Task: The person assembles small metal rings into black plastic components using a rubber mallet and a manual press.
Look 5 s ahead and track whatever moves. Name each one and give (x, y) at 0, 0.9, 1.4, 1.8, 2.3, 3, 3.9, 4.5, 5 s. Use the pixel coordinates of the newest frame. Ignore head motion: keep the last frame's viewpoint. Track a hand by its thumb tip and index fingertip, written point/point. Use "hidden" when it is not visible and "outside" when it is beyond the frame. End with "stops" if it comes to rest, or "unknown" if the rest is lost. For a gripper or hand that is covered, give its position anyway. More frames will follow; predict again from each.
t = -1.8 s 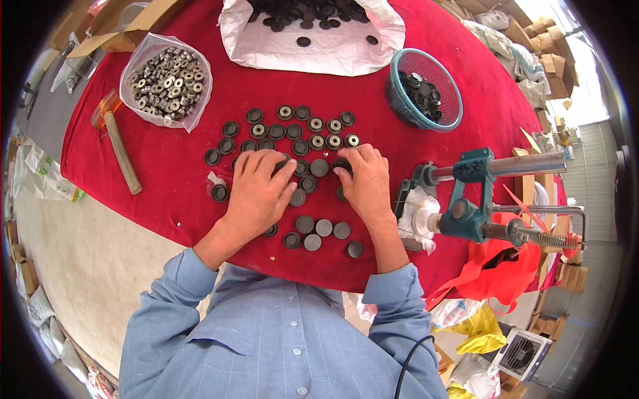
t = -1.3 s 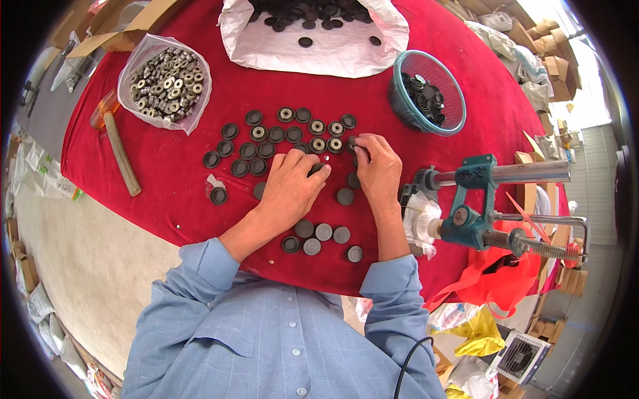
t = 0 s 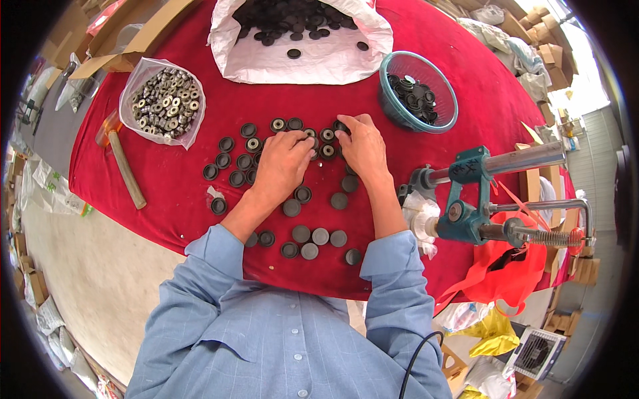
left hand: (309, 154)/(311, 142) (309, 175)/(314, 157) (296, 169)/(297, 153) (296, 169)/(294, 154) (302, 153)/(303, 141) (300, 167)/(311, 154) (242, 160)/(237, 149) (263, 172)/(260, 158) (235, 149)/(234, 137)
right hand: (341, 133)/(343, 120) (339, 147)/(341, 134) (332, 153)/(329, 146) (332, 155)/(329, 145) (330, 168)/(329, 153) (331, 166)/(328, 148) (277, 153)/(276, 138) (330, 125)/(332, 112) (335, 138)/(335, 133)

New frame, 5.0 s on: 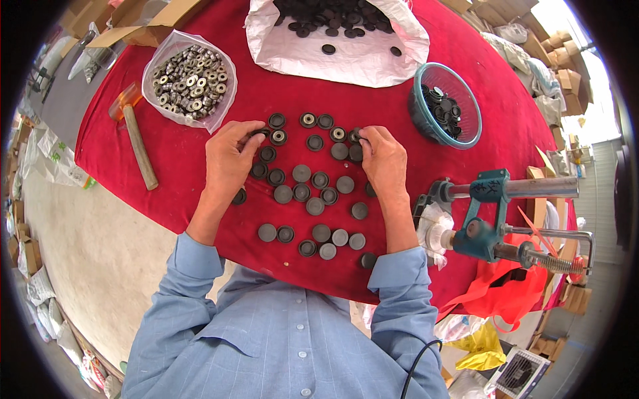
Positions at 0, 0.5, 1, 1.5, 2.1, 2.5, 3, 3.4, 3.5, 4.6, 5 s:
left hand: (261, 138)/(261, 125) (259, 134)/(259, 123) (276, 142)/(279, 132) (276, 155)/(282, 139) (279, 156)/(284, 137) (280, 127)/(278, 107) (284, 121)/(276, 113) (285, 120)/(274, 111) (285, 119)/(274, 111) (304, 126)/(308, 114) (303, 117)/(307, 108)
right hand: (363, 140)/(364, 135) (364, 152)/(359, 140) (361, 154)/(359, 141) (338, 132)/(340, 121) (347, 126)/(347, 117) (348, 139)/(345, 132) (349, 153)/(340, 136) (345, 155)/(341, 137) (343, 151)/(340, 135) (353, 161)/(348, 154) (336, 152)/(331, 143)

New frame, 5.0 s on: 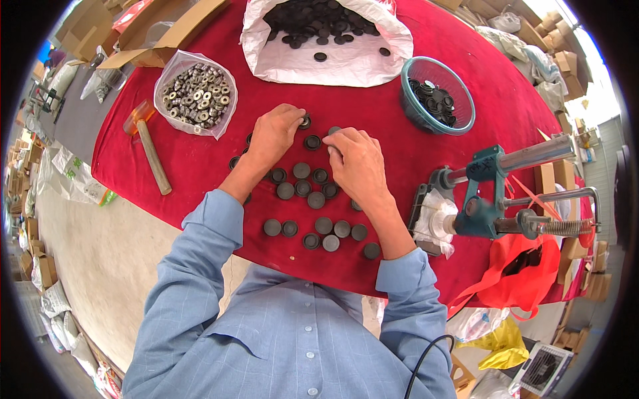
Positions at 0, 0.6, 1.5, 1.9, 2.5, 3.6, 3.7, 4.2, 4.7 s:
left hand: (301, 122)/(304, 113) (299, 137)/(305, 122) (268, 150)/(267, 132) (277, 187)/(288, 169) (273, 185)/(275, 164) (251, 175)/(249, 160) (246, 172)/(245, 158) (241, 165)/(233, 152) (256, 158)/(246, 140)
right hand: (333, 150)/(328, 142) (320, 147)/(318, 138) (331, 199)/(325, 180) (315, 183)/(317, 165) (305, 190)/(319, 170) (314, 179)/(321, 166) (310, 180)/(319, 167) (331, 186)/(327, 168) (333, 190)/(329, 173)

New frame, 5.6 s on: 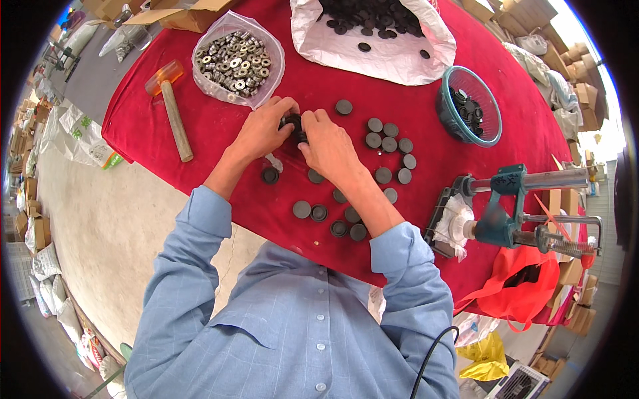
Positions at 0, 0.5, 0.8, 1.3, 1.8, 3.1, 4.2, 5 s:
black round plastic cap: (343, 107) (343, 107) (343, 107) hidden hidden (352, 117) stops
black round plastic cap: (393, 244) (393, 244) (393, 244) (393, 244) (393, 244) (389, 199) hidden (393, 199)
black round plastic cap: (386, 224) (386, 224) (386, 224) (386, 224) (386, 224) (379, 184) hidden (386, 189)
black round plastic cap: (270, 176) (268, 179) (268, 181) (351, 115) hidden hidden hidden hidden
black round plastic cap: (370, 219) (370, 219) (370, 219) (370, 219) (370, 219) (366, 174) hidden (370, 177)
black round plastic cap: (302, 209) (302, 209) (302, 209) (302, 209) hidden (321, 164) (316, 175) hidden
left hand: (289, 126)/(295, 110) (263, 187)/(270, 165) (266, 187)/(271, 169) (358, 122)/(359, 106) (462, 106)/(463, 82) (342, 157)/(354, 121) (309, 171)/(312, 168) (322, 186)/(341, 170)
right hand: (302, 143)/(308, 123) (298, 166)/(301, 149) (437, 89)/(442, 79) (439, 118)/(447, 111) (405, 224)/(439, 199) (380, 156)/(394, 128) (344, 180)/(345, 158) (489, 109)/(489, 102)

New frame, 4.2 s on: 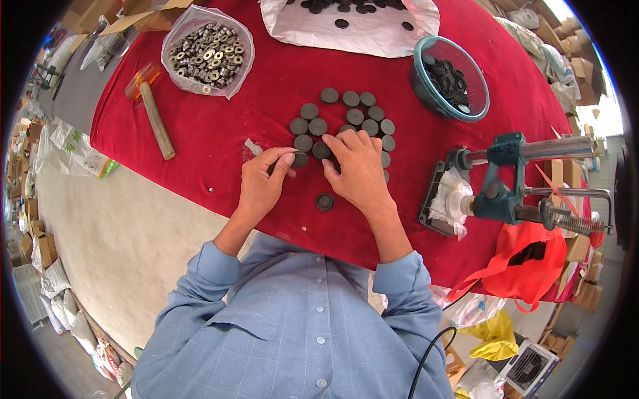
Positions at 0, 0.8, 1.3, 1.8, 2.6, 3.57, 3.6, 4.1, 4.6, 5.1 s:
black round plastic cap: (329, 96) (329, 96) (329, 96) (329, 96) (332, 95) (346, 110) stops
black round plastic cap: hidden (381, 177) (381, 177) (381, 177) (381, 177) (370, 191) stops
black round plastic cap: (324, 201) (324, 201) (324, 201) (333, 210) (334, 174) (338, 175) stops
left hand: (291, 155)/(295, 152) (307, 170)/(324, 151) (310, 174)/(324, 153) (293, 163)/(299, 138) (335, 121)/(329, 82) (321, 169)/(320, 122) (320, 168)/(319, 122) (320, 212)/(332, 180) (328, 221)/(342, 197) (326, 219)/(336, 198)
right hand: (329, 161)/(327, 138) (480, 76)/(479, 70) (338, 208)/(336, 189) (318, 226)/(318, 211) (395, 113)/(397, 94) (378, 187)/(388, 166) (381, 186)/(390, 166) (380, 200)/(380, 183) (382, 204)/(376, 177) (374, 214)/(371, 188)

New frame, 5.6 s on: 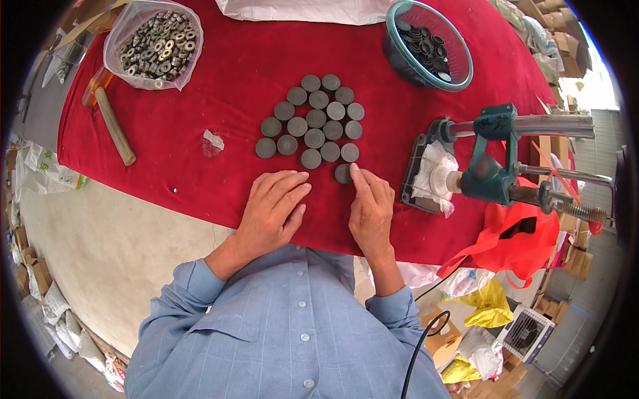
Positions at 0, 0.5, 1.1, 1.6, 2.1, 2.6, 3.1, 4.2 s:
black round plastic cap: (344, 95) (344, 95) (344, 95) (344, 95) (350, 110) (342, 108) stops
left hand: (298, 207)/(308, 186) (304, 207)/(318, 173) (303, 212)/(315, 172) (286, 136)/(283, 85) (337, 115)/(355, 103) (271, 100)/(290, 75) (260, 157)/(270, 131) (279, 156)/(281, 120)
right hand: (358, 195)/(352, 166) (355, 198)/(351, 167) (384, 149)/(389, 115) (378, 146)/(382, 116) (371, 143)/(371, 109) (370, 142)/(371, 109) stops

